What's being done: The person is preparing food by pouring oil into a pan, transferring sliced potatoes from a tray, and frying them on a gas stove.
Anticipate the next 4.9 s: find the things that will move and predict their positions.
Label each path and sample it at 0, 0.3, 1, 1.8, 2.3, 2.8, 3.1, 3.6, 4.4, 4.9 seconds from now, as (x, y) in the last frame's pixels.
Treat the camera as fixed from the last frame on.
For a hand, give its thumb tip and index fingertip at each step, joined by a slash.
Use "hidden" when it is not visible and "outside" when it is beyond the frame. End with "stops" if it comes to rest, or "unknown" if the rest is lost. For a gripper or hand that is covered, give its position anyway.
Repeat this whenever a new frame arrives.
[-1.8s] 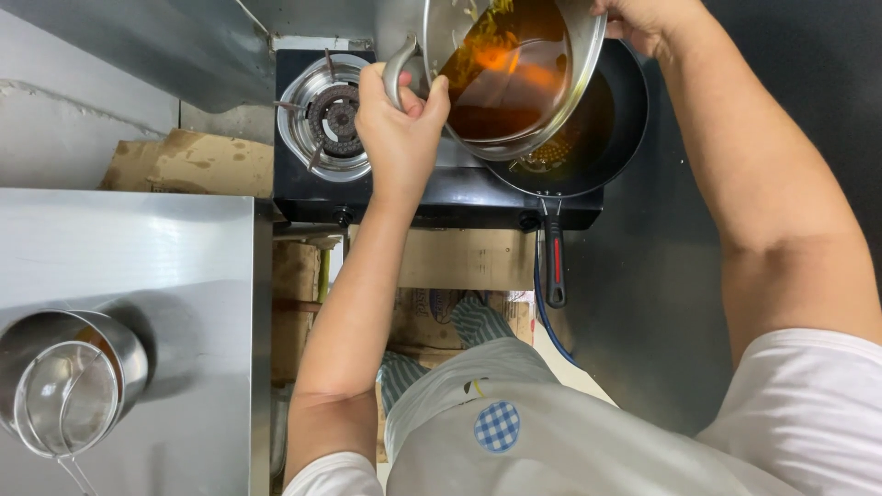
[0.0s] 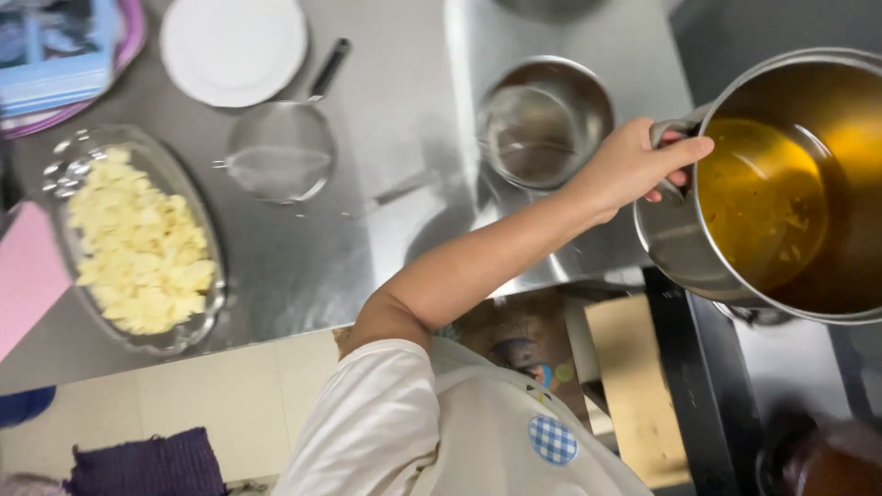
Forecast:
large steel stockpot: (786, 186) (560, 2) outside (369, 10) stops
white plate: (234, 44) (234, 44) (234, 44) (234, 44) (235, 19) (186, 6) outside outside outside outside
left hand: (711, 141)/(679, 153) outside outside (227, 29)/(186, 26) (230, 69)/(220, 71) (184, 76)/(174, 79) (225, 27)/(214, 26) outside (412, 189)/(403, 161) (386, 248)/(368, 215)

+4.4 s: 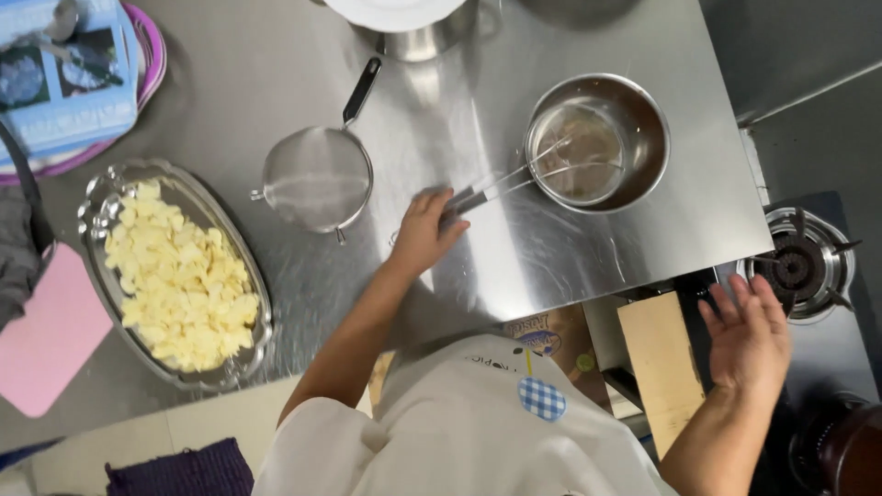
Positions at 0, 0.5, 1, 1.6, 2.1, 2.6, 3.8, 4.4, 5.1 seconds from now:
oval metal tray of sliced potatoes: (176, 278) (176, 278) (176, 278) (202, 278) (237, 282) (256, 279) (316, 219) stops
black-handled mesh strainer: (317, 179) (317, 179) (317, 179) (317, 179) (329, 167) (369, 215) (373, 193) (344, 195) (598, 125)
long-handled wire skimmer: (579, 154) (579, 154) (579, 154) (579, 154) (579, 154) (579, 154) (579, 154) (606, 159) (685, 155)
left hand: (463, 217)/(450, 188) (439, 278)/(422, 248) (221, 370)/(182, 374) (201, 368)/(163, 355) (209, 371)/(177, 349) (223, 364)/(192, 342) (337, 315)/(333, 294) (328, 321)/(323, 300) (520, 206)/(515, 188)
right hand: (753, 298)/(757, 282) (678, 307)/(673, 291) (580, 292)/(578, 277) (346, 238)/(369, 209) (345, 140)/(393, 155) (425, 181)/(417, 198) (466, 218)/(508, 208) (539, 265)/(524, 246) (607, 269)/(584, 251)

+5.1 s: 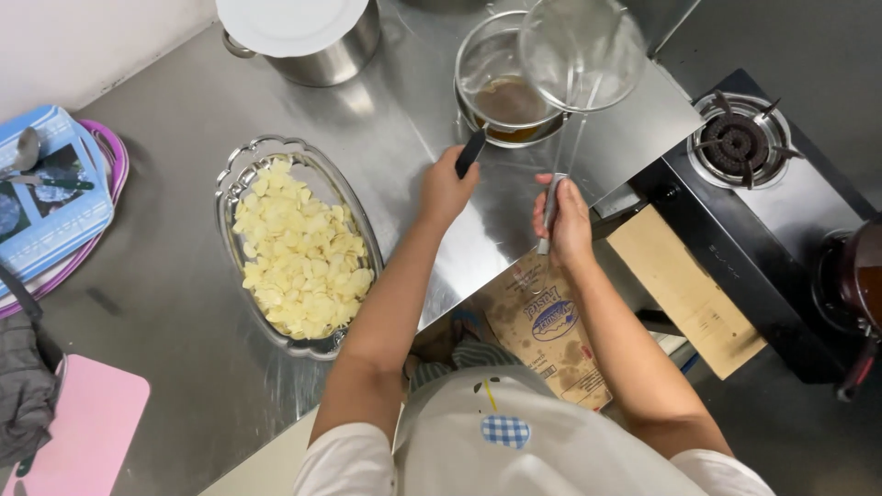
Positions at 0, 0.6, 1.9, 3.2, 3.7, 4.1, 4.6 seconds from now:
black-handled mesh strainer: (510, 72) (520, 104) stops
long-handled wire skimmer: (582, 52) (517, 88) (464, 263) stops
pink cutting board with knife: (83, 430) (83, 430) (115, 428) (202, 348) stops
gray checked cloth: (23, 393) (23, 393) (23, 393) (4, 383) outside outside outside
left hand: (472, 164)/(463, 152) (431, 222)/(412, 196) (49, 464)/(19, 465) (50, 406)/(22, 386) outside outside outside
right hand: (566, 182)/(541, 177) (507, 172)/(497, 168) (485, 215)/(517, 221) (276, 338)/(263, 309) (261, 348)/(242, 330) (311, 389)/(293, 381) (362, 400)/(343, 398)

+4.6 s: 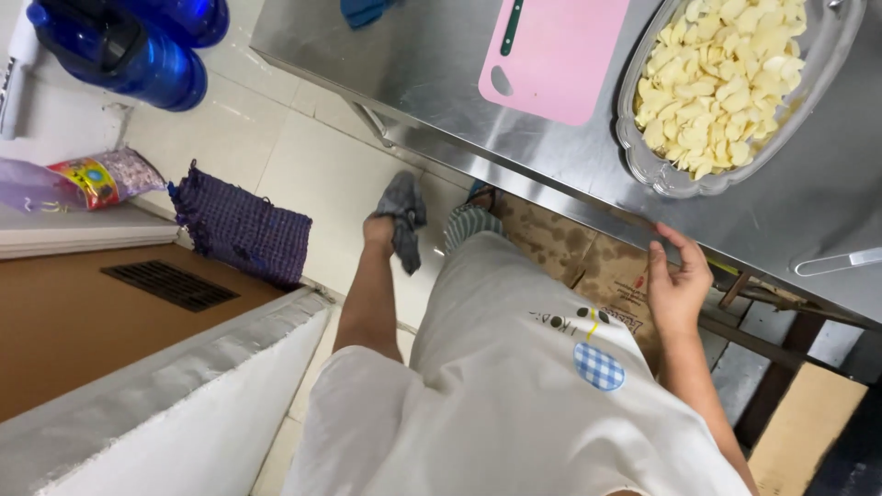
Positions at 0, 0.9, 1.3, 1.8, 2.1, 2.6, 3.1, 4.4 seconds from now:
blue cloth: (364, 11) outside (398, 45) (374, 75) (352, 73) (298, 22) stops
left hand: (395, 210)/(388, 205) outside (394, 61)/(386, 16) (349, 42)/(340, 1) (383, 57)/(377, 15) outside outside outside
right hand: (657, 244)/(659, 226) (507, 68)/(503, 44) (371, 15)/outside (367, 89)/(363, 54) (388, 67)/(382, 37) (566, 84)/(567, 53) (652, 242)/(671, 238) (545, 322)/(561, 314)

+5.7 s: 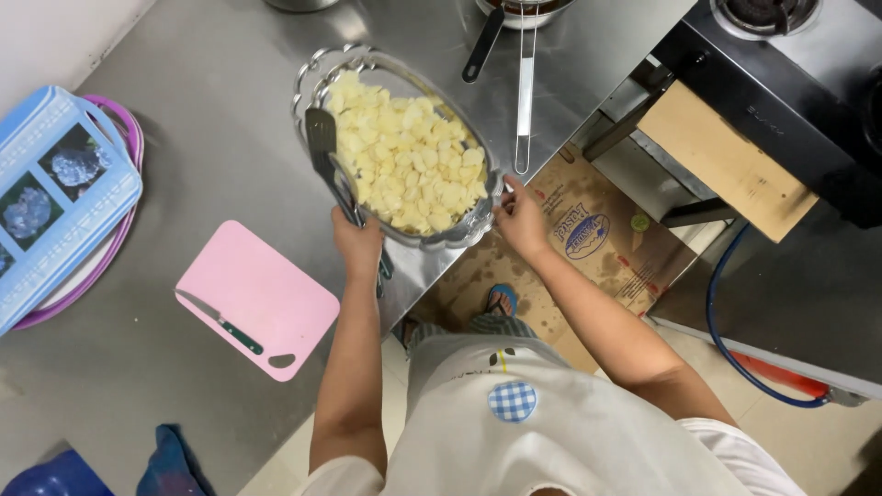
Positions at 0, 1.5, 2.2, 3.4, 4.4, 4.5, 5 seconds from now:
oval metal tray of sliced potatoes: (402, 149) (419, 96) stops
pink cutting board with knife: (258, 300) (258, 300) (260, 282) (253, 99) (166, 56) stops
black spatula and spoons bunch: (340, 179) (393, 142) stops
left hand: (368, 217)/(353, 205) (396, 193)/(366, 167) (299, 315)/(257, 356) (313, 152)/(277, 116) (250, 53)/(192, 36) (271, 55)/(215, 33) outside
right hand: (493, 210)/(505, 174) (565, 169)/(559, 149) (580, 168)/(574, 150) (600, 206)/(603, 190) (615, 251)/(619, 242) (616, 235)/(621, 226) outside

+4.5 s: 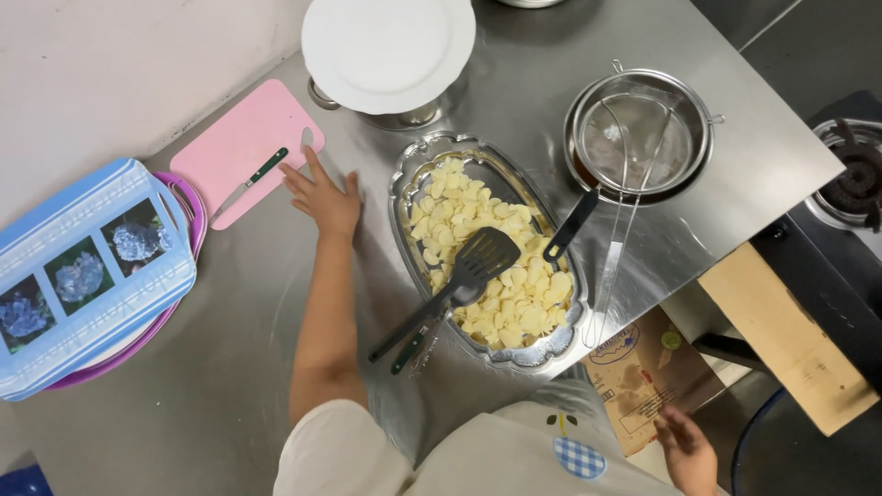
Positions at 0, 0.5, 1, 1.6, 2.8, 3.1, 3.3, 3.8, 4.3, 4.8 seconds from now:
white plate: (389, 41) (389, 41) (381, 32) (419, 10) hidden hidden (492, 21) stops
black-handled mesh strainer: (641, 131) (641, 131) (641, 131) (641, 131) (641, 131) (634, 143) (628, 150) (603, 146) (570, 101) (556, 85)
long-handled wire skimmer: (635, 141) (635, 141) (635, 141) (635, 141) (635, 141) (635, 141) (625, 159) (602, 154) (572, 111) (554, 94)
small steel pot: (637, 138) (637, 138) (637, 138) (637, 138) (637, 138) (637, 138) (634, 156) (610, 150) (575, 104) (558, 91)
large steel bowl of minced food: (526, 3) (526, 3) (526, 3) outside (645, 33) (653, 34) (660, 41) (697, 53) (716, 93) (705, 124)
left hand: (347, 173)/(298, 150) (431, 99)/(346, 103) (373, 93)/(324, 119) (398, 81)/(378, 81) (581, 210)/(551, 185) (596, 224)/(568, 204) (585, 228)/(577, 201) (568, 227)/(553, 203) (552, 184)/(533, 168) (552, 173)/(524, 151)
right hand: (659, 419)/(665, 407) (757, 198)/(758, 181) (642, 19)/(645, 5) outside (714, 43)/(730, 16) (722, 58)/(742, 32) (731, 70)/(754, 42) (756, 104)/(789, 83) (775, 147)/(818, 124) (775, 177)/(812, 156)

